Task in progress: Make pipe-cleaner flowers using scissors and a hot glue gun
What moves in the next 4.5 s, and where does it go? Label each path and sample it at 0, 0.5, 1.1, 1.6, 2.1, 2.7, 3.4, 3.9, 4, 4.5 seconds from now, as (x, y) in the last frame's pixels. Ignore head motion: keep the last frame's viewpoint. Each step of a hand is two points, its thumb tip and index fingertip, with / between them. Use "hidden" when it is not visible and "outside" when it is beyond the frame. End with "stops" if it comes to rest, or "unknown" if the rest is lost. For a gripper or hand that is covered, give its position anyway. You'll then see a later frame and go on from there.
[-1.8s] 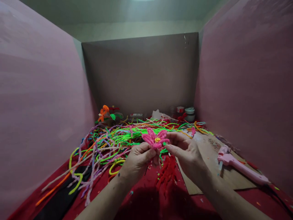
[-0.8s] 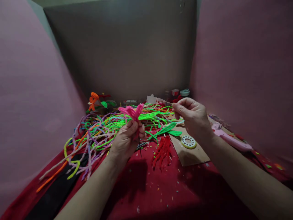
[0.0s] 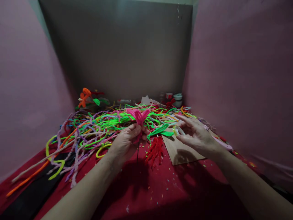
pink pipe-cleaner flower: (139, 117) (137, 116) (140, 116) (142, 117) (142, 118) (140, 119) (150, 123) (153, 123) (153, 122) (150, 122)
small yellowish tape roll: (179, 132) (153, 129) (151, 130) (158, 137) hidden hidden hidden hidden hidden hidden
left hand: (143, 126)/(144, 129) (140, 125)/(144, 125) (141, 125)/(145, 123) (144, 126)/(148, 125) (143, 125)/(146, 126) (143, 127)/(143, 133) (150, 131)/(149, 139) (148, 134)/(152, 138) (147, 132)/(151, 139) (146, 130)/(144, 140)
right hand: (178, 134)/(175, 115) (156, 134)/(155, 111) (155, 131)/(153, 115) (158, 133)/(151, 129) (150, 131)/(152, 137) (151, 134)/(152, 140) (147, 131)/(146, 132) (149, 129)/(146, 126) (149, 128)/(146, 124) (148, 131)/(146, 126)

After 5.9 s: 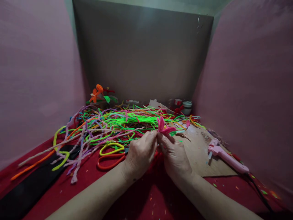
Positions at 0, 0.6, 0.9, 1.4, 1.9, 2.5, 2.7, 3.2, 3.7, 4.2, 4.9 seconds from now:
pink pipe-cleaner flower: (163, 128) (166, 127) (164, 126) (163, 127) (159, 127) (159, 123) (163, 117) (161, 120) (156, 118) (155, 118) (156, 124)
left hand: (157, 140)/(161, 139) (159, 137)/(158, 138) (157, 137)/(160, 140) (156, 133)/(155, 123) (155, 127)/(150, 126) (154, 127)/(158, 129) (149, 125)/(147, 116) (150, 133)/(153, 132) (152, 127)/(149, 133) (152, 130)/(153, 130) (152, 134)/(152, 142)
right hand: (159, 135)/(157, 132) (162, 136)/(156, 131) (161, 132)/(157, 131) (158, 136)/(155, 136) (156, 138)/(155, 141) (157, 130)/(152, 126) (159, 124)/(155, 123) (158, 125)/(154, 124) (157, 124)/(153, 127) (154, 124)/(153, 122) (156, 131)/(152, 133)

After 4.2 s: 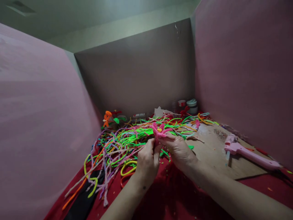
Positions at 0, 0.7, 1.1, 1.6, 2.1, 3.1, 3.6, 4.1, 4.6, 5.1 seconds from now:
pink pipe-cleaner flower: (159, 133) (161, 138) (162, 137) (162, 139) (165, 134) (163, 136) (166, 136) (162, 149) (161, 148) (159, 147)
left hand: (159, 144)/(161, 144) (159, 150)/(162, 157) (159, 150)/(161, 154) (162, 151)/(162, 156) (164, 150)/(165, 152) (161, 147)/(162, 155) (157, 148)/(156, 142) (151, 146)/(157, 145) (153, 155)/(157, 153) (154, 155)/(155, 146)
right hand: (159, 139)/(158, 137) (161, 147)/(159, 148) (160, 147)/(158, 144) (164, 149)/(160, 148) (165, 144)/(162, 142) (163, 146)/(159, 147) (162, 146)/(159, 142) (160, 157)/(160, 164) (161, 164)/(154, 159) (161, 161)/(155, 161)

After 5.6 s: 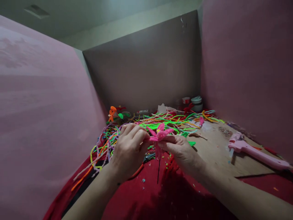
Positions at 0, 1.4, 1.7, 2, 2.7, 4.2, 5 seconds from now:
pink pipe-cleaner flower: (159, 134) (161, 144) (158, 150) (160, 142) (161, 141) (164, 129) (164, 130)
left hand: (151, 141)/(150, 141) (168, 134)/(168, 131) (165, 131)/(163, 137) (165, 126)/(157, 118) (176, 159)/(150, 120) (163, 139)/(161, 149) (160, 141)/(163, 146)
right hand: (158, 144)/(154, 144) (162, 148)/(163, 159) (161, 152)/(169, 166) (163, 148)/(164, 159) (164, 153)/(162, 158) (163, 137)/(160, 135) (163, 137)/(164, 139)

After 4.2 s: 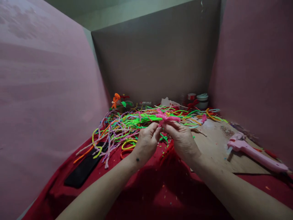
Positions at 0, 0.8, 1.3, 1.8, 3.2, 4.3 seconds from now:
left hand: (163, 128)/(159, 137) (160, 130)/(162, 134) (164, 125)/(165, 128) (164, 129)/(166, 131) (153, 122)/(154, 120) (165, 132)/(162, 128)
right hand: (163, 125)/(161, 123) (163, 125)/(164, 128) (166, 121)/(165, 122) (166, 125)/(165, 125) (169, 123)/(165, 123) (167, 127)/(163, 128)

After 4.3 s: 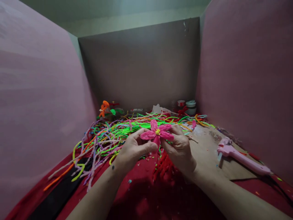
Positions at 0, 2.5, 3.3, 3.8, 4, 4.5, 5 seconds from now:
pink pipe-cleaner flower: (157, 133) (173, 120) (166, 127) stops
left hand: (158, 144)/(155, 139) (213, 211)/(211, 209) (162, 138)/(159, 135) (148, 128)/(148, 137) (163, 141)/(157, 131) (159, 140)/(161, 142) (163, 136)/(161, 143)
right hand: (160, 137)/(156, 139) (167, 124)/(167, 123) (164, 131)/(165, 132) (163, 133)/(165, 134) (164, 133)/(165, 133) (163, 133)/(163, 131) (162, 132)/(162, 129)

